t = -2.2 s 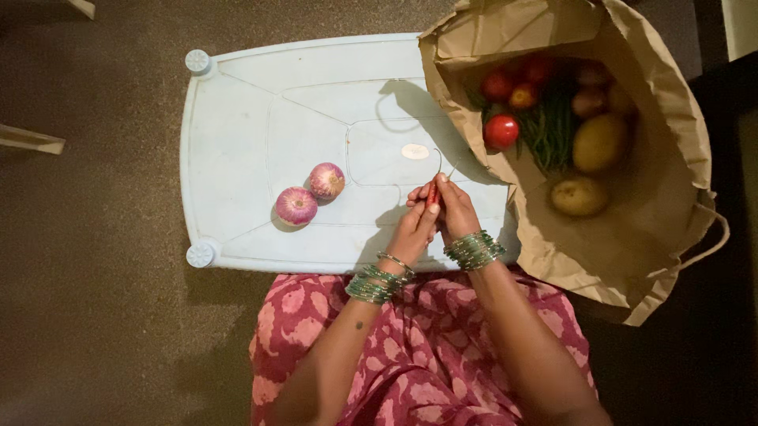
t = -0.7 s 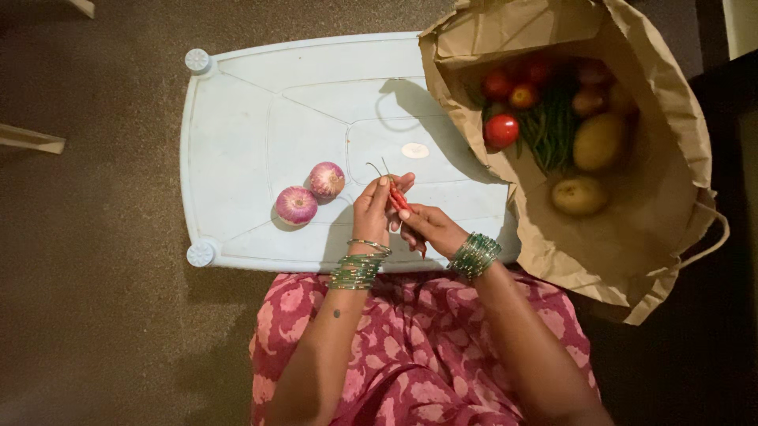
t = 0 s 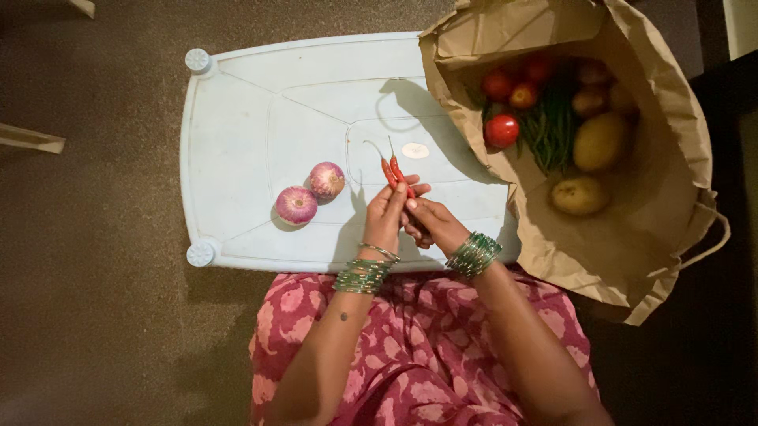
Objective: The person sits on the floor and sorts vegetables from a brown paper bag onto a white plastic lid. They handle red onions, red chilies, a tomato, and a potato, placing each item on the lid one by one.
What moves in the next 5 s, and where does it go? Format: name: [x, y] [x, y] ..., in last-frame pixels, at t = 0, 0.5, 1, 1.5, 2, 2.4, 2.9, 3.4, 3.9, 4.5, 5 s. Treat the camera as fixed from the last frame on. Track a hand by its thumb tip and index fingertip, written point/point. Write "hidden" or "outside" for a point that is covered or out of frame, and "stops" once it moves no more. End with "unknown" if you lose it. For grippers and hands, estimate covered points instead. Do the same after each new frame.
pair of red chilies: [400, 186] [400, 183] [386, 184] [419, 194] [432, 189] [430, 187] [427, 184] [428, 183] [433, 178] stops
left hand: [400, 184]/[418, 179] [401, 184]/[417, 180] [383, 177]/[397, 173] [424, 203]/[431, 204] [429, 209]/[420, 196] [428, 209]/[421, 187] [427, 207]/[423, 181] [421, 199]/[423, 170] [439, 186]/[442, 162] [514, 140]/[506, 127] [502, 151]/[494, 140]
right hand: [411, 200]/[406, 224] [412, 198]/[407, 223] [403, 227]/[406, 251] [428, 189]/[422, 189] [429, 185]/[431, 188] [428, 189]/[434, 178] [427, 189]/[434, 166] [433, 192]/[437, 162] [462, 178]/[459, 156] [511, 143]/[521, 115] [507, 150]/[520, 111]

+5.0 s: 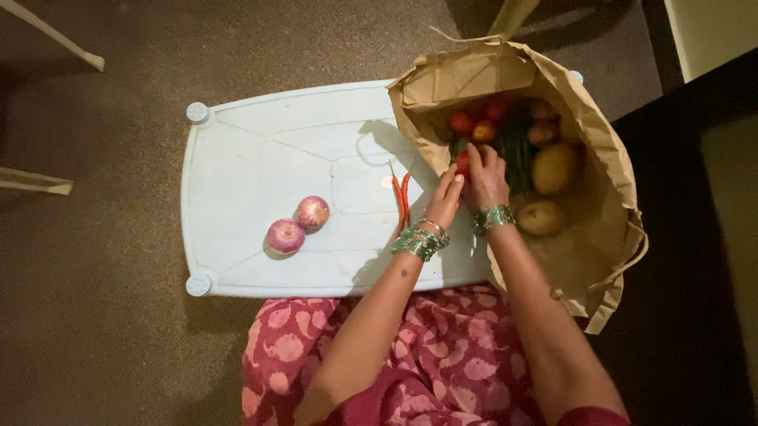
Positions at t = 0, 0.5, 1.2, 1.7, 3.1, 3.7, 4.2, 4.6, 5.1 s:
bright red tomato: [464, 164] [406, 240] [364, 269] [372, 267] stops
left hand: [457, 180]/[454, 169] [410, 245]/[396, 220] [371, 266]/[363, 245] [381, 271]/[368, 248] stops
right hand: [462, 179]/[469, 145] [404, 262]/[411, 222] [375, 294]/[371, 260] [374, 293]/[381, 252] [377, 289]/[375, 252] [377, 284]/[381, 245] [375, 287]/[378, 247] [377, 289]/[375, 251] [376, 289]/[371, 253]

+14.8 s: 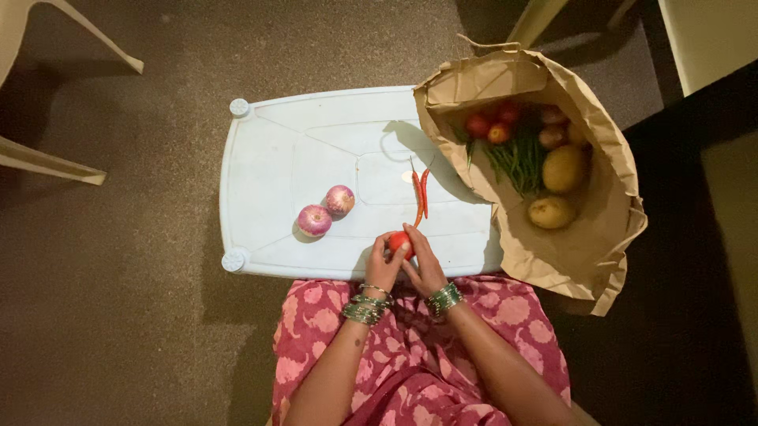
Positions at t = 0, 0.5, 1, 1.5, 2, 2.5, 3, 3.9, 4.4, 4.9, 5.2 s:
bright red tomato: [399, 244] [398, 253] [408, 247] [394, 244] [410, 247] [403, 253] [412, 253] [410, 258] [407, 257] [409, 247] [399, 236]
left hand: [404, 245]/[395, 234] [387, 238]/[394, 242] [414, 251]/[401, 231] [386, 239]/[389, 232] [401, 244]/[403, 238] [391, 244]/[397, 241] [402, 247]/[403, 247] [397, 248]/[405, 244] [388, 243]/[395, 244] [404, 251]/[398, 236] [389, 240]/[385, 221]
right hand: [402, 260]/[406, 225] [402, 257]/[399, 237] [423, 241]/[410, 243] [398, 263]/[403, 229] [411, 247]/[418, 237] [412, 249]/[410, 234] [414, 243]/[412, 240] [423, 242]/[410, 247] [409, 249]/[405, 244] [416, 242]/[410, 232] [407, 235]/[400, 221]

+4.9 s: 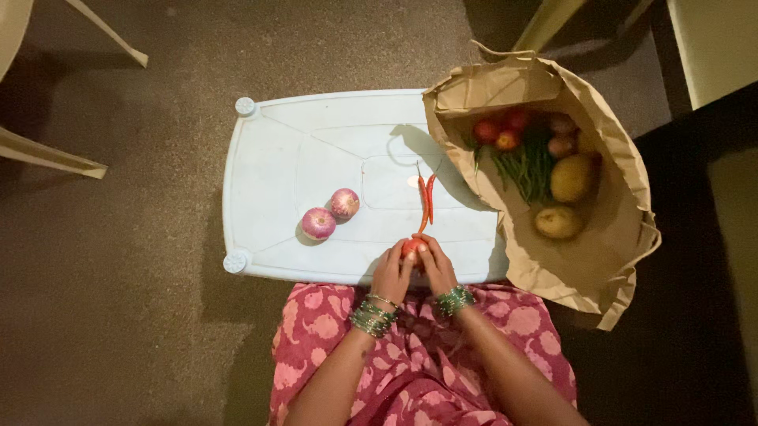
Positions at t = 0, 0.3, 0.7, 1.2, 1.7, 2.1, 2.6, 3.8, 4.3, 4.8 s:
bright red tomato: [415, 250] [405, 239] [385, 206] [352, 161] [340, 151] [338, 151] [338, 146] [347, 148] stops
smaller yellow potato: [558, 221] [558, 221] [558, 221] [558, 221] [558, 221] [558, 221] [558, 221] [546, 214] [539, 211] [442, 223]
left hand: [410, 254]/[404, 239] [396, 243]/[392, 224] [374, 214]/[372, 190] [352, 168]/[341, 147] [338, 158]/[330, 131] [338, 160]/[328, 132] [341, 149]/[337, 133] [536, 213]/[529, 201] [526, 214]/[519, 202] [422, 205]/[452, 210]
right hand: [422, 245]/[416, 235] [414, 238]/[407, 223] [385, 210]/[383, 190] [354, 169]/[350, 141] [352, 157]/[337, 133] [354, 160]/[336, 134] [382, 196]/[370, 169] [527, 221]/[550, 220] [522, 210]/[547, 212] [431, 237]/[441, 193]

